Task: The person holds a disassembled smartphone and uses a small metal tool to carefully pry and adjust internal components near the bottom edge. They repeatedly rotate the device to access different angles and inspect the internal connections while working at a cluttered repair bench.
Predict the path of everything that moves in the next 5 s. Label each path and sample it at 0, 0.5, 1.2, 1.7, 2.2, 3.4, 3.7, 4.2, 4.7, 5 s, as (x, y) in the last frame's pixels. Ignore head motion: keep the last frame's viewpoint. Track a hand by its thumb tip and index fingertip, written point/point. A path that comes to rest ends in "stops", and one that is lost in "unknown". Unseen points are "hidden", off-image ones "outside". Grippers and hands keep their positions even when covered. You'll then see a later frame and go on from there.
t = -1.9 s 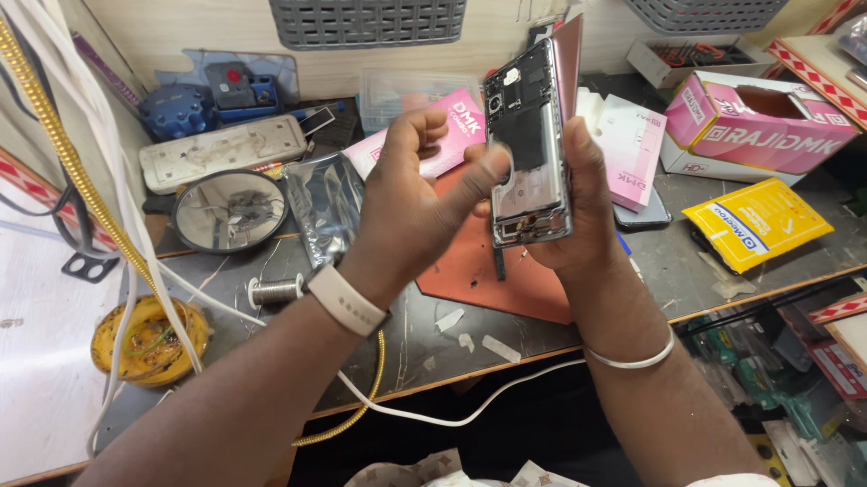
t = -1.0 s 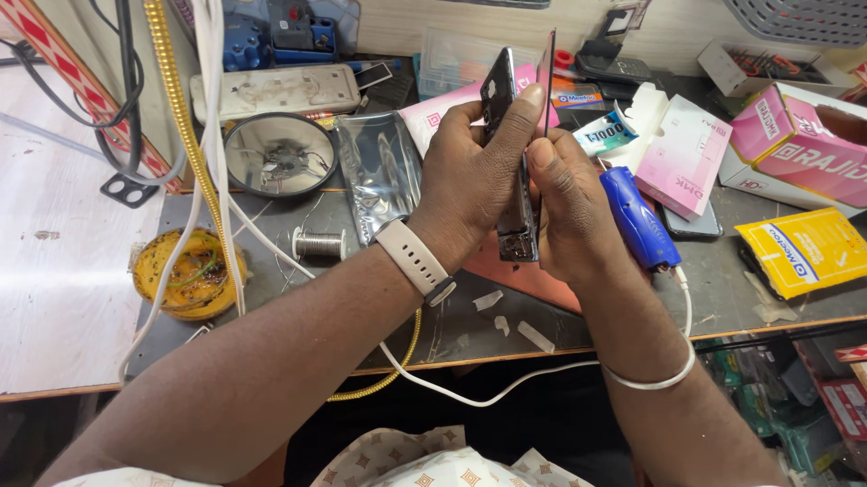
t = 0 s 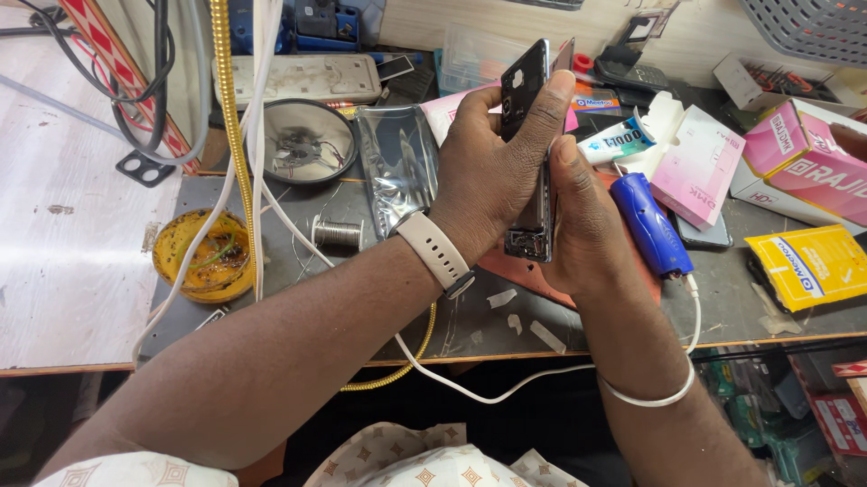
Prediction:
disassembled smartphone with black screen: (531, 152) (531, 156) (522, 146) (524, 149) (536, 156) (562, 160) (569, 162) (580, 178) (589, 194) (585, 180)
left hand: (569, 84)/(519, 101) (569, 98)/(538, 118) (564, 86)/(518, 90) (577, 94)/(518, 88) (545, 75)/(556, 97) (539, 57)/(628, 107) (544, 58)/(643, 92) (569, 73)/(634, 109) (628, 146)/(635, 159) (587, 114)/(606, 138)
right hand: (570, 145)/(513, 136) (568, 147)/(505, 144) (539, 262)/(578, 183) (524, 262)/(539, 243) (571, 240)/(584, 193) (598, 231)/(577, 195) (620, 218)/(568, 225) (617, 234)/(589, 236) (610, 250)/(589, 249) (656, 251)/(595, 243)

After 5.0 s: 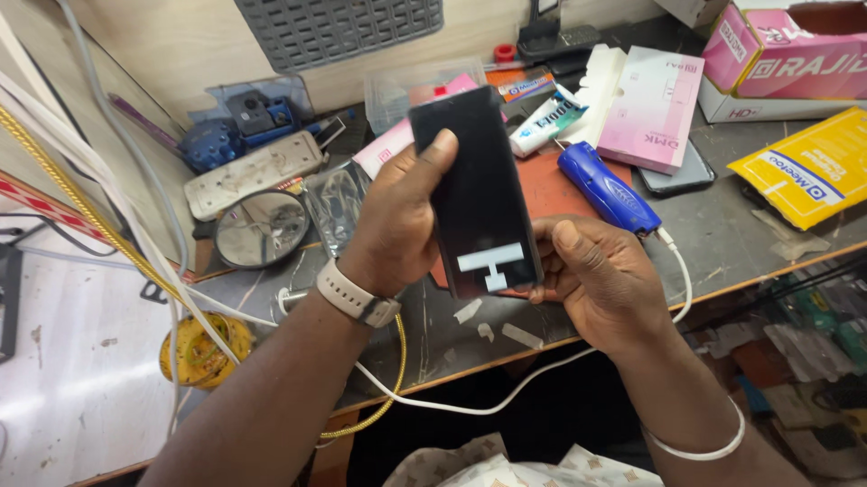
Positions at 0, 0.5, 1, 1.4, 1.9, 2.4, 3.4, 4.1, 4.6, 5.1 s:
disassembled smartphone with black screen: (477, 193) (466, 190) (468, 190) (469, 190) (475, 184) (461, 168) (437, 183) (442, 191) stops
left hand: (445, 139)/(482, 148) (430, 144)/(454, 151) (445, 156)/(460, 158) (446, 154)/(466, 154) (426, 152)/(475, 137) (433, 137)/(459, 161) (409, 134)/(457, 128) (429, 153)/(483, 143) (435, 169)/(491, 148) (438, 177)/(490, 154)
right hand: (571, 236)/(522, 243) (538, 250)/(515, 223) (545, 245)/(521, 220) (527, 248)/(513, 212) (576, 238)/(513, 215) (519, 237)/(534, 196) (529, 247)/(509, 238) (537, 249)/(539, 251) (529, 260)/(529, 241) (522, 253)/(526, 250)

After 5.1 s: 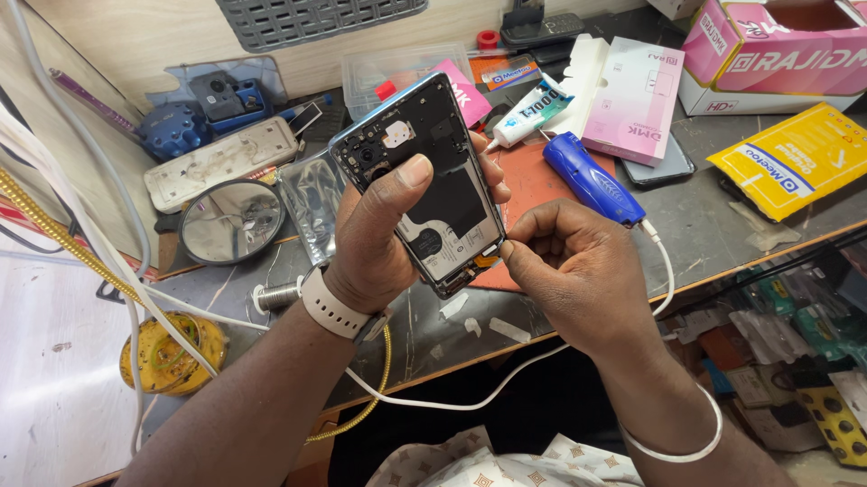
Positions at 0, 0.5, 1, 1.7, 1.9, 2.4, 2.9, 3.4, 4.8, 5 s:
disassembled smartphone with black screen: (424, 187) (421, 183) (426, 184) (411, 173) stops
left hand: (418, 168)/(475, 142) (408, 155)/(469, 136) (417, 168)/(471, 140) (376, 131)/(450, 118) (386, 138)/(460, 126) (390, 147)/(460, 132) (390, 134)/(456, 138) (383, 134)/(441, 132) (377, 136)/(435, 127) (388, 136)/(460, 144)
right hand: (505, 247)/(510, 243) (504, 255)/(512, 228) (494, 248)/(504, 234) (494, 255)/(493, 225) (494, 252)/(483, 247) (489, 253)/(491, 214) (485, 253)/(499, 208) (474, 263)/(481, 219) (487, 245)/(475, 231) (483, 249)/(471, 220)

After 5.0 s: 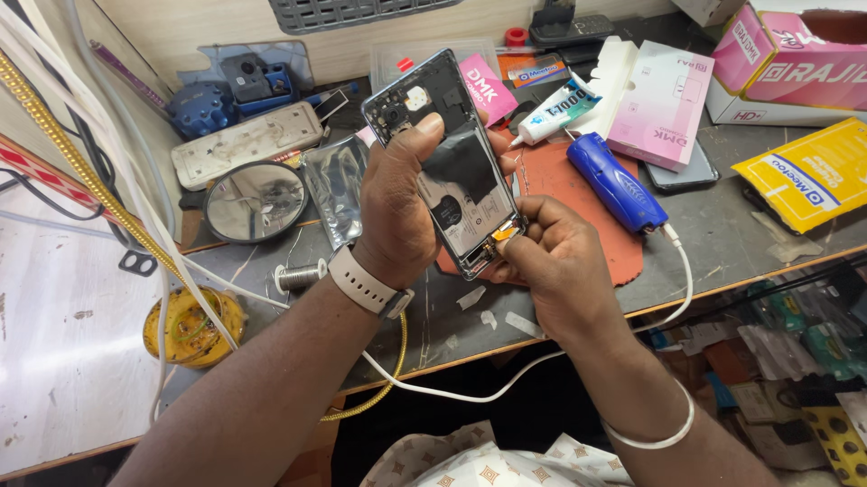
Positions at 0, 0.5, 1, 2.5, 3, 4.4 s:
disassembled smartphone with black screen: (446, 164) (436, 172) (499, 156) (524, 179) (532, 172) (525, 192)
left hand: (426, 120)/(493, 133) (380, 93)/(446, 107) (481, 140)/(471, 142) (513, 187)/(501, 132) (514, 182)/(511, 114) (503, 154)/(494, 146)
right hand: (506, 241)/(494, 212) (441, 279)/(468, 213) (534, 203)/(522, 179) (561, 204)/(542, 187) (561, 204)/(538, 182) (540, 230)/(528, 200)

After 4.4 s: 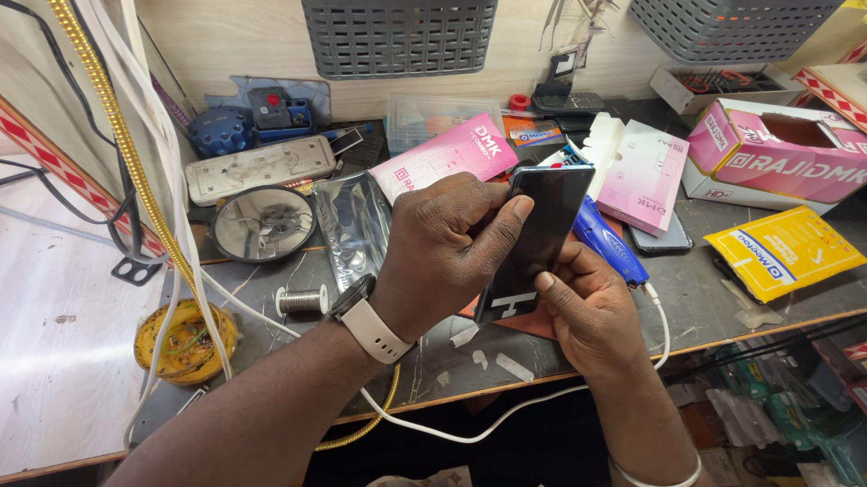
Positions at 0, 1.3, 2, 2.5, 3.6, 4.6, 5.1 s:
left hand: (526, 209)/(516, 200) (539, 208)/(522, 213) (540, 213)/(531, 222) (532, 215)/(515, 223) (534, 250)/(535, 200) (490, 212)/(492, 223) (475, 173)/(495, 212)
right hand: (543, 279)/(532, 251) (568, 277)/(541, 255) (564, 276)/(538, 258) (564, 275)/(539, 258) (567, 268)/(533, 248) (569, 255)/(548, 258) (566, 258)/(545, 252)

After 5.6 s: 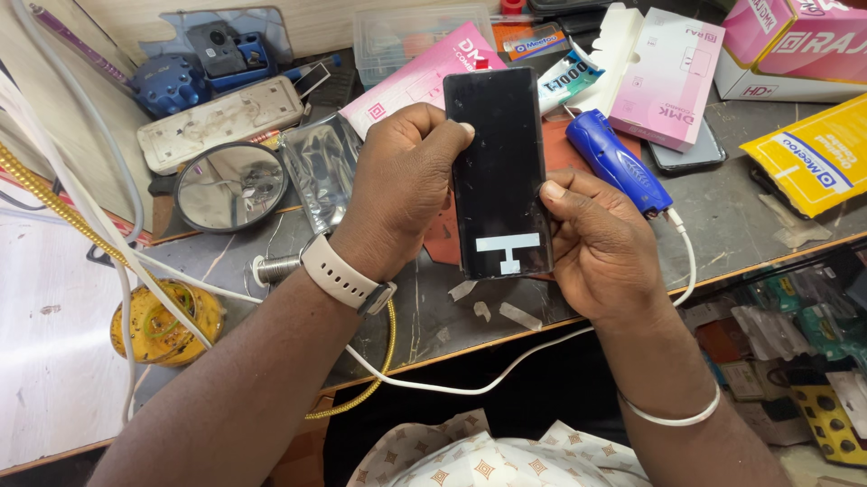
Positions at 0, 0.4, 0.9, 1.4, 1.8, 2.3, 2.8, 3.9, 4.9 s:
disassembled smartphone with black screen: (497, 172) (488, 165) (486, 163) (491, 166) (522, 151) (536, 146) (543, 145) (527, 166) (502, 153)
left hand: (465, 128)/(463, 152) (448, 121)/(455, 137) (450, 119)/(456, 137) (456, 123)/(457, 144) (509, 152)/(493, 153) (513, 203)/(515, 165) (509, 208)/(508, 166) (477, 93)/(488, 120) (465, 114)/(454, 113)
right hand: (556, 188)/(529, 188) (521, 265)/(504, 165) (518, 254)/(503, 167) (545, 195)/(509, 174) (571, 180)/(540, 153) (594, 163)/(557, 139) (591, 170)/(561, 149) (584, 188)/(550, 175) (542, 254)/(510, 165)

